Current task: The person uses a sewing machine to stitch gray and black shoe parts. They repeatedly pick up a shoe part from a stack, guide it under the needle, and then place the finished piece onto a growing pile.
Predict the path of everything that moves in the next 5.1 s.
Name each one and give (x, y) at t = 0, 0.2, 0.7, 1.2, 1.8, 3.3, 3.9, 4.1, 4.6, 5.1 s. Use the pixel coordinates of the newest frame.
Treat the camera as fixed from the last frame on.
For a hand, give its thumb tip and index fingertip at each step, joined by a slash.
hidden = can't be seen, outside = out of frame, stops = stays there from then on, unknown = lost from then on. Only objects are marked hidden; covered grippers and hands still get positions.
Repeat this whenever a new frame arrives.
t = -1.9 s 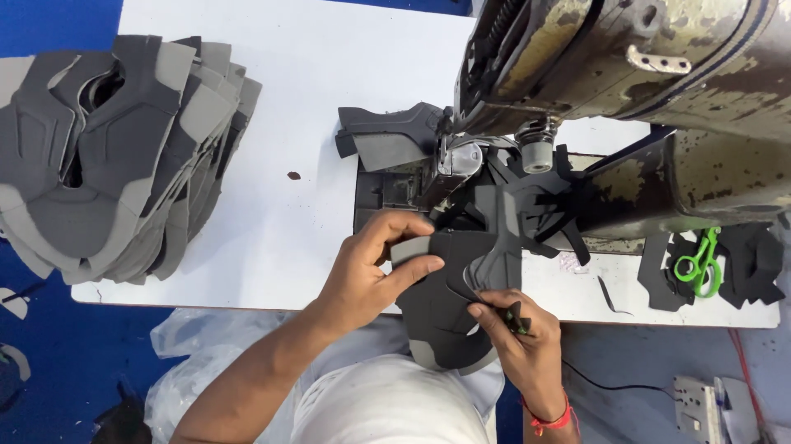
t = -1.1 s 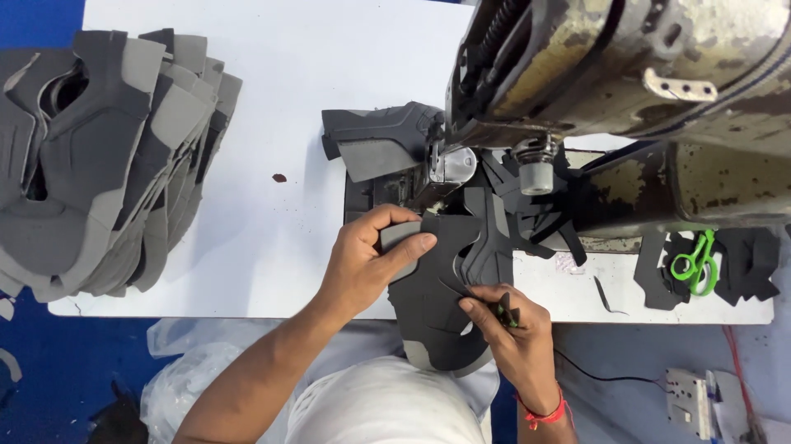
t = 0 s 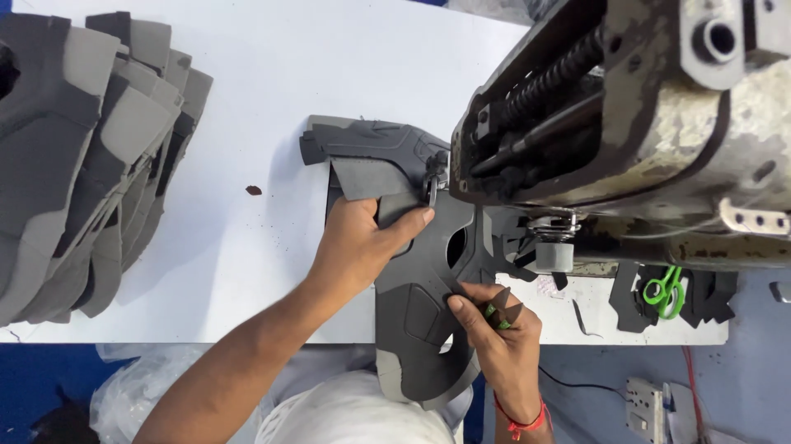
gray and black shoe upper: (377, 153) (377, 153) (377, 153) (377, 153) (377, 153) (377, 153) (377, 153) (377, 153) (385, 56) (302, 29)
gray and black shoe upper: (426, 294) (425, 299) (423, 284) (418, 263) (395, 263) (400, 238) (439, 233) (432, 227) (431, 231) (429, 255)
green-handled thread snips: (501, 311) (500, 309) (503, 281) (494, 252) (483, 247) (485, 261) (553, 306) (542, 297) (544, 290) (616, 325)
left hand: (427, 218)/(414, 216) (424, 238)/(407, 214) (409, 236)/(394, 222) (417, 189)/(424, 165) (432, 219)/(415, 179) (417, 199)/(419, 140) (417, 184)/(389, 139) (412, 189)/(381, 139) (361, 9)/(307, 14) (310, 67)/(256, 9)
right hand: (455, 301)/(458, 290) (455, 299)/(458, 289) (456, 273)/(460, 266) (452, 245)/(459, 246) (442, 235)/(451, 242) (460, 253)/(480, 232) (499, 280)/(545, 274) (487, 280)/(511, 274) (496, 271)/(514, 276) (629, 300)/(596, 268)

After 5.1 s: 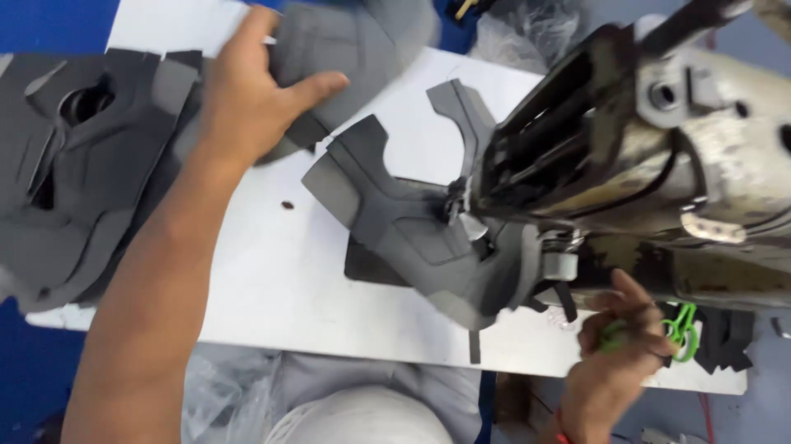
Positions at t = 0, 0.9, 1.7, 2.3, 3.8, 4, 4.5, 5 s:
gray and black shoe upper: (433, 241) (433, 241) (444, 234) (449, 212) (451, 210) (453, 210) (450, 219) (443, 194)
green-handled thread snips: (618, 333) (368, 288) (511, 282) (519, 246) (525, 236) (524, 235) (509, 243) (508, 248)
right hand: (630, 308)/(601, 278) (326, 287)/(366, 256) (473, 262)/(498, 223) (484, 234)/(502, 208) (476, 232)/(487, 233) (477, 234)/(488, 213) (466, 234)/(483, 225) (469, 229)/(485, 229)

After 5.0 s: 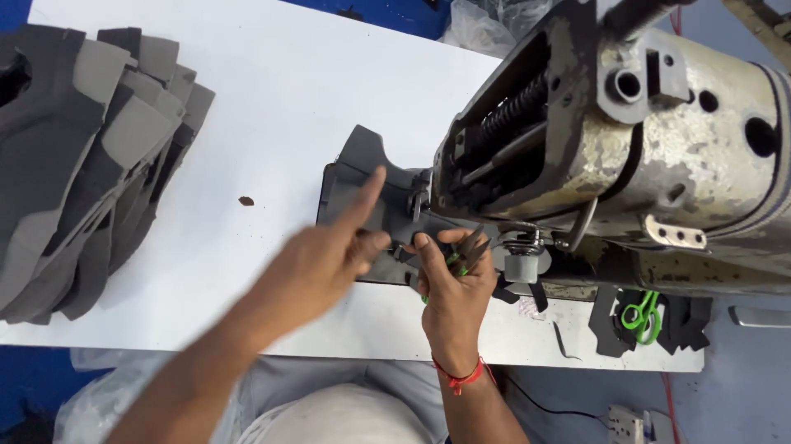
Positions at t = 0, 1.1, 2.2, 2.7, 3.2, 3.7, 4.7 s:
gray and black shoe upper: (398, 203) (381, 162) (370, 189) stops
gray and black shoe upper: (40, 160) (40, 160) (40, 160) (40, 160) (40, 160) (19, 147) (332, 303)
green-handled thread snips: (465, 257) (481, 275) (456, 360) (498, 341) (405, 354) (431, 361) (426, 382)
black Y-shaped reinforcement piece: (437, 310) (437, 310) (417, 347) (375, 328) (328, 312) (378, 326) hidden
left hand: (387, 234)/(385, 168) (391, 212)/(386, 163) (346, 336)/(349, 321) (374, 331)/(375, 316) (334, 318)/(328, 309) outside (214, 379)/(231, 338)
right hand: (426, 238)/(442, 238) (488, 229)/(493, 231) (436, 357)/(442, 340) (454, 330)/(447, 319) (374, 350)/(368, 337) (404, 351)/(404, 352) (427, 369)/(415, 363)

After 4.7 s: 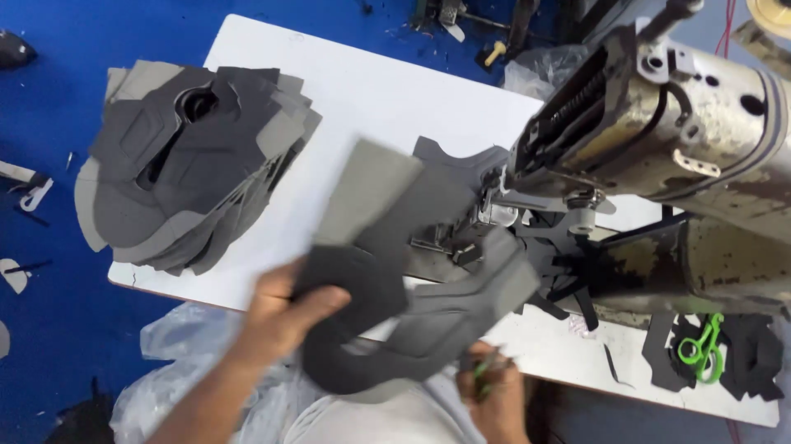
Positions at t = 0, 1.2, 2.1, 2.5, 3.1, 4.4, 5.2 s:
gray and black shoe upper: (402, 290) (450, 305) (434, 306) (434, 307) (426, 317) (443, 332) (454, 337)
green-handled thread snips: (482, 370) (490, 332) (488, 327) (491, 326) (498, 338) (506, 350) (518, 362)
left hand: (337, 298)/(347, 274) (443, 304)/(438, 272) (415, 283)/(415, 280) (416, 288)/(412, 293) (421, 302)/(416, 296) (438, 317)/(433, 282) (451, 300)/(453, 279)
right hand: (483, 357)/(471, 353) (464, 316)/(465, 294) (460, 316)/(459, 299) (456, 320)/(458, 303) (473, 323)/(464, 312) (469, 344)/(470, 332) (480, 353)/(481, 341)

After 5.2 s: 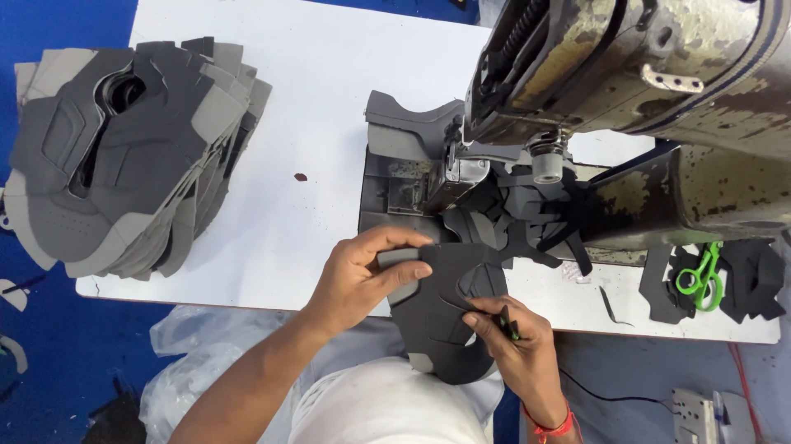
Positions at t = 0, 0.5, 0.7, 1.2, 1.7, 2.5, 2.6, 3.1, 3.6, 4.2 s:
gray and black shoe upper: (445, 302) (450, 301) (448, 284) (449, 262) (451, 259) (454, 243) (452, 239) (427, 222) (424, 216) (409, 216)
green-handled thread snips: (508, 324) (506, 328) (508, 319) (516, 282) (517, 276) (522, 233) (518, 227) (505, 210) (499, 208) (492, 206)
left hand: (424, 273)/(426, 249) (434, 263)/(425, 253) (435, 237)/(429, 233) (441, 186)/(436, 192) (446, 182)/(436, 181) (434, 196)/(422, 181) (433, 189)/(422, 173) (437, 149)/(446, 119) (452, 170)/(447, 115) (443, 188)/(434, 134)
right hand: (468, 320)/(468, 307) (468, 314)/(476, 300) (471, 305)/(478, 291) (476, 274)/(477, 258) (476, 268)/(478, 256) (479, 232)/(483, 226) (478, 225)/(481, 220) (466, 210)/(474, 210) (461, 200)/(468, 203) (455, 203)/(462, 199)

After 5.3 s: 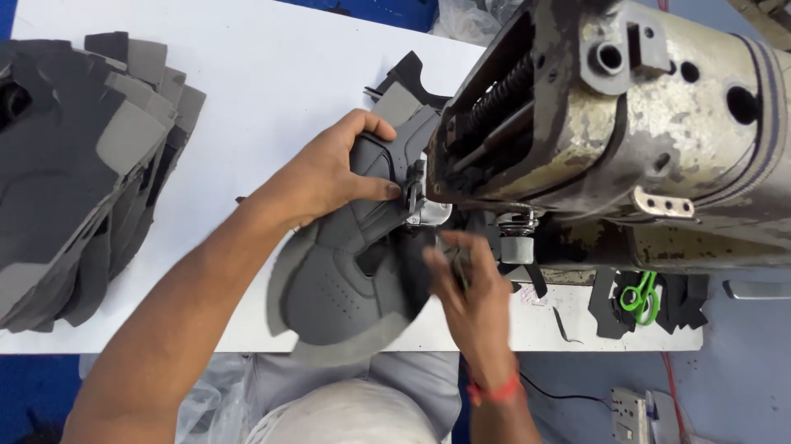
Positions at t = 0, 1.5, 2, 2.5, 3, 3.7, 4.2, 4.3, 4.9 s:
gray and black shoe upper: (414, 76) (414, 76) (167, 103) (266, 93) (300, 6) hidden hidden hidden hidden
gray and black shoe upper: (365, 234) (400, 232) (370, 225) (407, 242) (393, 229) (402, 230) (405, 205) stops
green-handled thread snips: (460, 265) (522, 273) (432, 283) (338, 264) (451, 299) (473, 252) (481, 231) stops
left hand: (400, 197)/(391, 143) (374, 153)/(344, 136) (250, 104)/(160, 64) (269, 78)/outside (379, 255)/(374, 236) (403, 250)/(387, 194) (408, 219)/(386, 164) (412, 233)/(383, 162) (402, 232)/(383, 169)
right hand: (433, 255)/(446, 240) (488, 250)/(501, 236) (389, 285)/(419, 252) (277, 261)/(319, 243) (417, 293)/(442, 244) (439, 243)/(447, 214) (448, 217)/(447, 216) (446, 221)/(448, 226) (453, 213)/(455, 225)

